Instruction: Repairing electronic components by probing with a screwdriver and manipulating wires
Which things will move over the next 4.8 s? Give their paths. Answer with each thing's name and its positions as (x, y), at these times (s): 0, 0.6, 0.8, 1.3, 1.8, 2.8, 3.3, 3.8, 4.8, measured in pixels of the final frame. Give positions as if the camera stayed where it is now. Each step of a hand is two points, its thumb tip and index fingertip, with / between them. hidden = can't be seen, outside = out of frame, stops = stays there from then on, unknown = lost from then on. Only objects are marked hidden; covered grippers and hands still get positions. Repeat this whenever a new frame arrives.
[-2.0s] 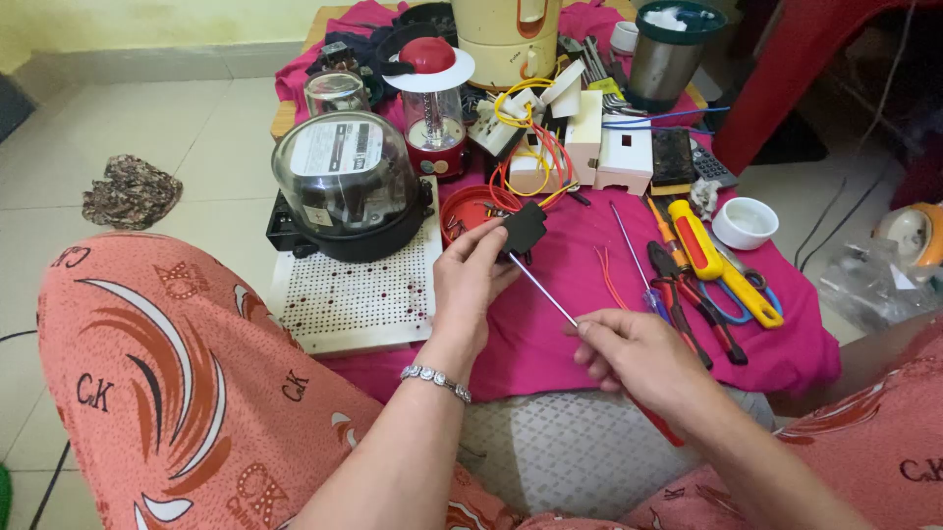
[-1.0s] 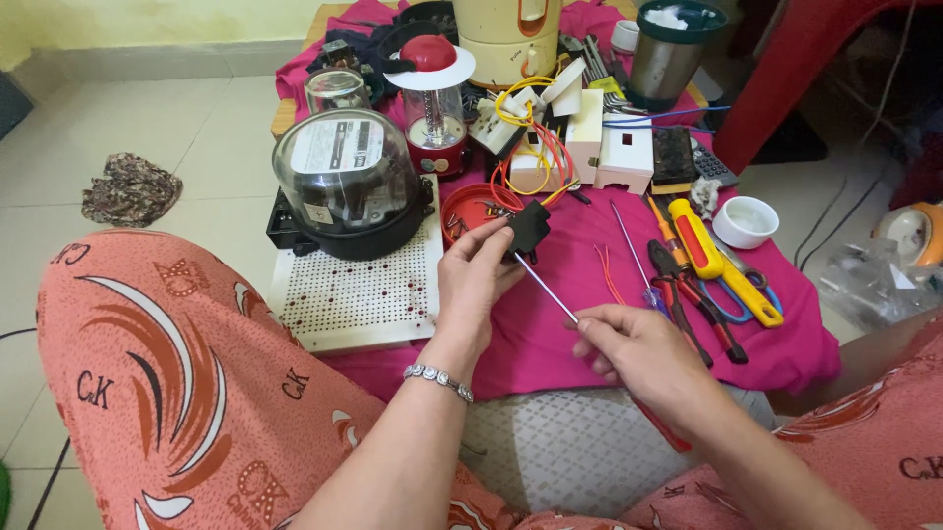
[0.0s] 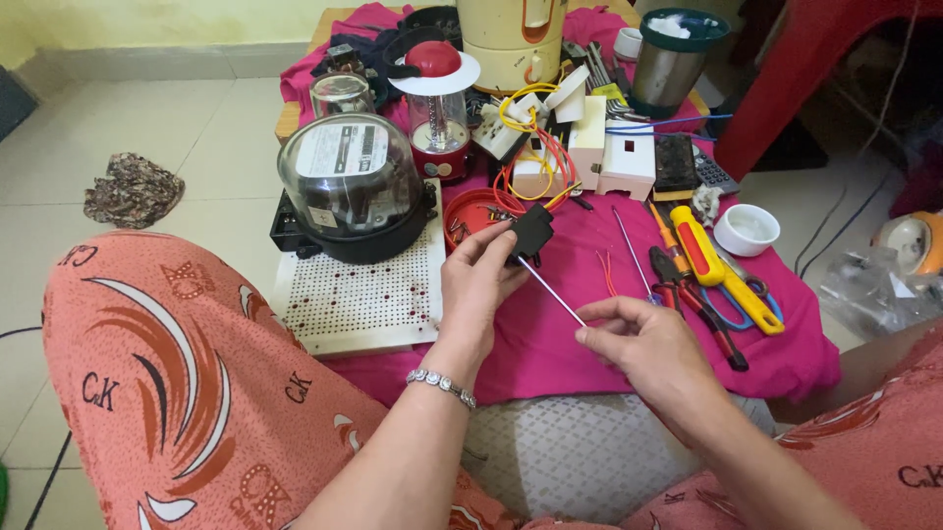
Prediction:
long red-handled screwdriver: (598, 342) (605, 317) (609, 322) (663, 299) (652, 291) (607, 299) (606, 300) (607, 300) (595, 309)
small black circuit breaker with yellow and blue leads: (529, 233) (498, 227) (498, 227) (525, 261) (525, 265) (543, 302) stops
short red wire pair: (609, 277) (609, 277) (609, 277) (609, 277) (609, 277) (548, 277) (547, 279) (549, 281) (538, 294)
left hand: (512, 235)/(509, 227) (463, 220)/(475, 228) (462, 223)/(477, 236) (493, 238)/(499, 249) (489, 252)/(503, 259) (514, 230)/(520, 230) (517, 236)/(519, 237) (518, 229)/(519, 236) (521, 244)/(525, 248)
right hand: (581, 337)/(579, 315) (598, 306)/(590, 296) (603, 306)/(594, 295) (638, 304)/(636, 296) (632, 298)/(638, 304) (560, 296)/(559, 294) (560, 299)/(560, 298) (558, 299)/(561, 297) (550, 315)/(551, 311)

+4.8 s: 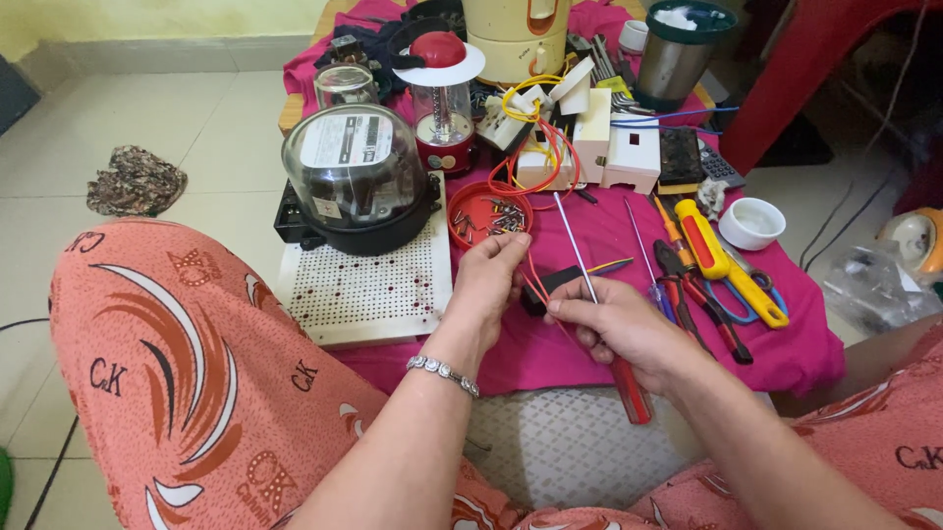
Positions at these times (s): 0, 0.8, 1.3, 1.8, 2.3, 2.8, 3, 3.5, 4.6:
long red-handled screwdriver: (597, 303) (609, 295) (608, 294) (626, 293) (616, 300) (625, 294) (631, 288) (647, 277) (650, 281)
small black circuit breaker with yellow and blue leads: (548, 290) (548, 290) (548, 290) (555, 288) (560, 285) (566, 276) (571, 268) (585, 261) (585, 258)
short red wire pair: (539, 289) (565, 292) (558, 288) (517, 255) (541, 268) (540, 257) (542, 251) (530, 260) (546, 277)
left hand: (523, 239)/(527, 243) (566, 260)/(563, 258) (563, 259)/(562, 261) (524, 256)/(524, 247) (536, 282)/(543, 278) (539, 268)/(543, 269) (545, 262)/(547, 260) (528, 262)/(529, 259) (534, 280)/(537, 282)
right hand: (551, 309)/(553, 306) (568, 289)/(568, 289) (562, 291)/(566, 288) (582, 278)/(587, 281) (573, 288)/(583, 287) (579, 267)/(596, 262) (580, 265)/(600, 259) (602, 250)/(618, 254) (622, 228)/(617, 256)

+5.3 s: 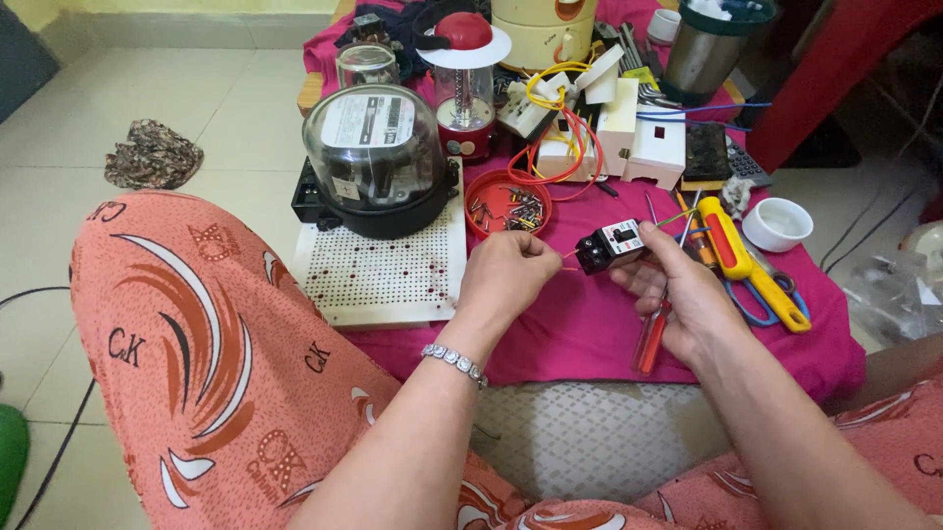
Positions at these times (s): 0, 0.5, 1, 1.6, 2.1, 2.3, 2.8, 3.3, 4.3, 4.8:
long red-handled screwdriver: (673, 274) (670, 269) (667, 270) (663, 272) (662, 274) (662, 274) (658, 273) (653, 273) (649, 338) (642, 336)
small black circuit breaker with yellow and blue leads: (610, 246) (603, 248) (600, 248) (598, 250) (596, 253) (594, 254) (595, 251) (590, 248) (557, 254) (559, 254)
left hand: (551, 264)/(552, 268) (547, 265)/(551, 270) (552, 263)/(558, 248) (556, 269)/(563, 249) (555, 277)/(563, 250) (554, 280)/(561, 255) (584, 281)/(565, 254) (586, 282)/(567, 244) (531, 280)/(532, 252) (529, 281)/(531, 252)
right hand: (638, 219)/(634, 248) (628, 221)/(634, 248) (626, 222)/(631, 247) (623, 226)/(630, 250) (622, 232)/(627, 247) (620, 234)/(626, 246) (619, 236)/(623, 244) (616, 233)/(616, 240) (650, 347)/(632, 346) (643, 340)/(631, 332)

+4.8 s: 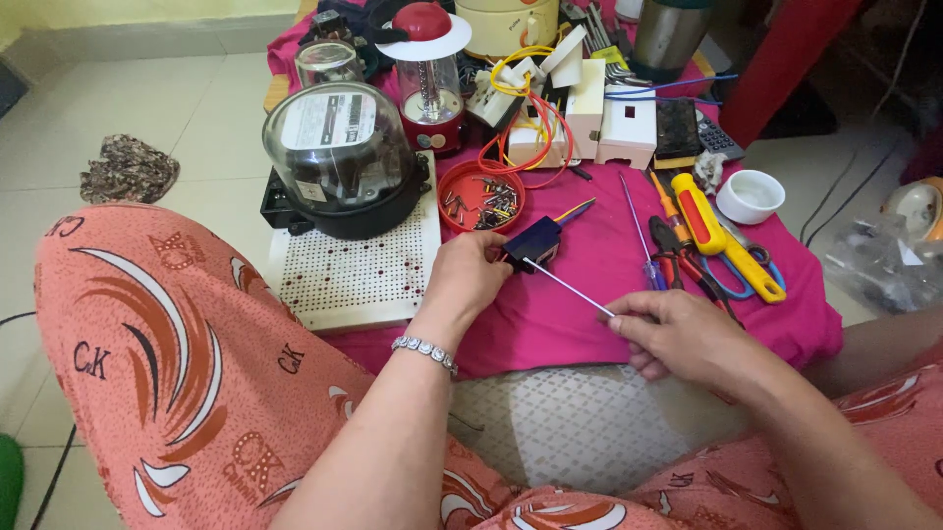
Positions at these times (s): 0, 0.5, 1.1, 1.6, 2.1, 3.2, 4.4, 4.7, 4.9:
right hand: (619, 324)/(608, 317) (621, 314)/(609, 311) (614, 315)/(598, 316) (615, 332)/(614, 321) (611, 318)/(605, 337) (618, 315)/(608, 313) (609, 310)/(598, 323) (606, 324)/(600, 319) (610, 311)/(600, 315)

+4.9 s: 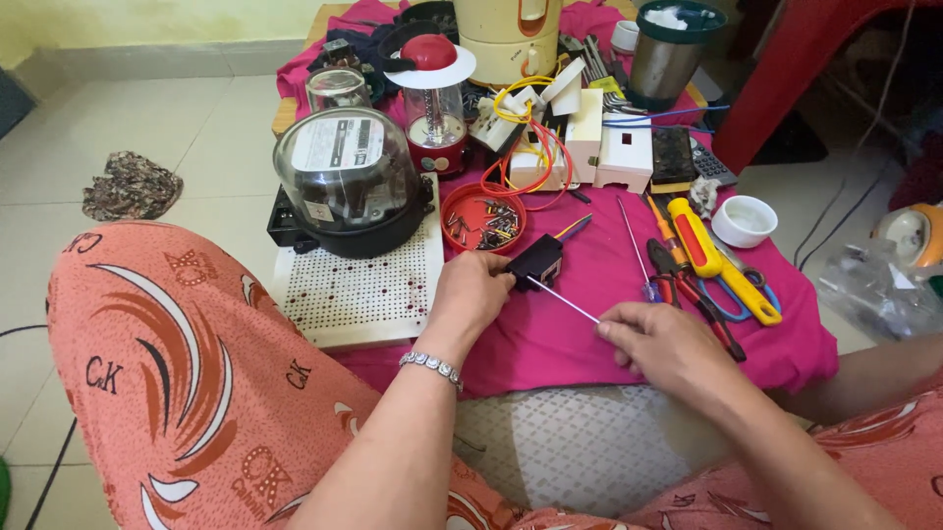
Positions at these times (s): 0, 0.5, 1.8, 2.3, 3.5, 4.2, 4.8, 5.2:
long red-handled screwdriver: (616, 334) (608, 341) (612, 348) (607, 350) (602, 356) (626, 296) (617, 288) (629, 347)
small black circuit breaker with yellow and blue leads: (536, 262) (535, 265) (537, 266) (536, 264) (536, 268) (562, 244) (548, 250) (540, 255)
left hand: (508, 283)/(511, 268) (507, 285)/(510, 268) (508, 289)/(512, 273) (522, 295)/(512, 274) (521, 294)/(513, 274) (555, 267)/(541, 274) (538, 268)/(526, 269) (522, 259)/(507, 265)
right hand: (608, 331)/(598, 335) (597, 338)/(592, 352) (592, 329)/(579, 346) (589, 345)/(583, 346) (578, 332)/(561, 341) (593, 263)/(592, 278) (604, 298)/(598, 277) (634, 363)/(616, 351)

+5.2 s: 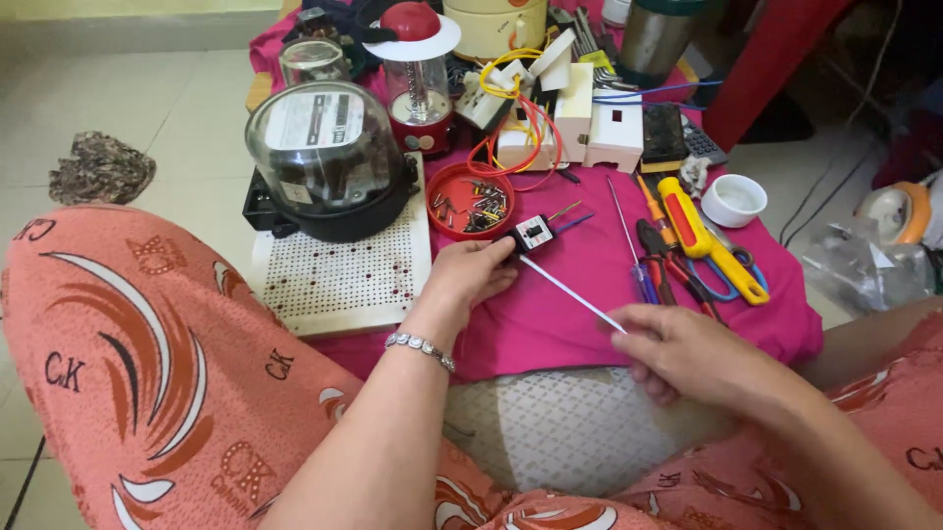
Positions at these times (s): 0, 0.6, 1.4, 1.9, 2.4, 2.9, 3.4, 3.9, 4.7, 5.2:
long red-handled screwdriver: (619, 328) (619, 331) (591, 343) (593, 333) (611, 330) (576, 315) (581, 320) (596, 337) (602, 327) (608, 327)
small black circuit breaker with yellow and blue leads: (529, 236) (531, 243) (531, 240) (530, 243) (530, 229) (506, 199) (510, 212) (532, 223) (537, 226) (541, 227)
left hand: (510, 240)/(496, 247) (510, 233)/(493, 245) (506, 230)/(509, 237) (505, 237)/(507, 245) (505, 228)/(508, 233) (478, 205)/(483, 207) (484, 215)/(488, 219) (506, 227)/(509, 228) (520, 231)/(512, 229) (523, 232)/(514, 231)
right hand: (624, 344)/(606, 332) (629, 343)/(614, 329) (588, 331)/(554, 341) (595, 345)/(579, 342) (601, 340)/(595, 323) (594, 317)/(555, 314) (594, 331)/(576, 352) (593, 337)/(587, 348) (595, 318)/(586, 323) (592, 322)/(591, 320)

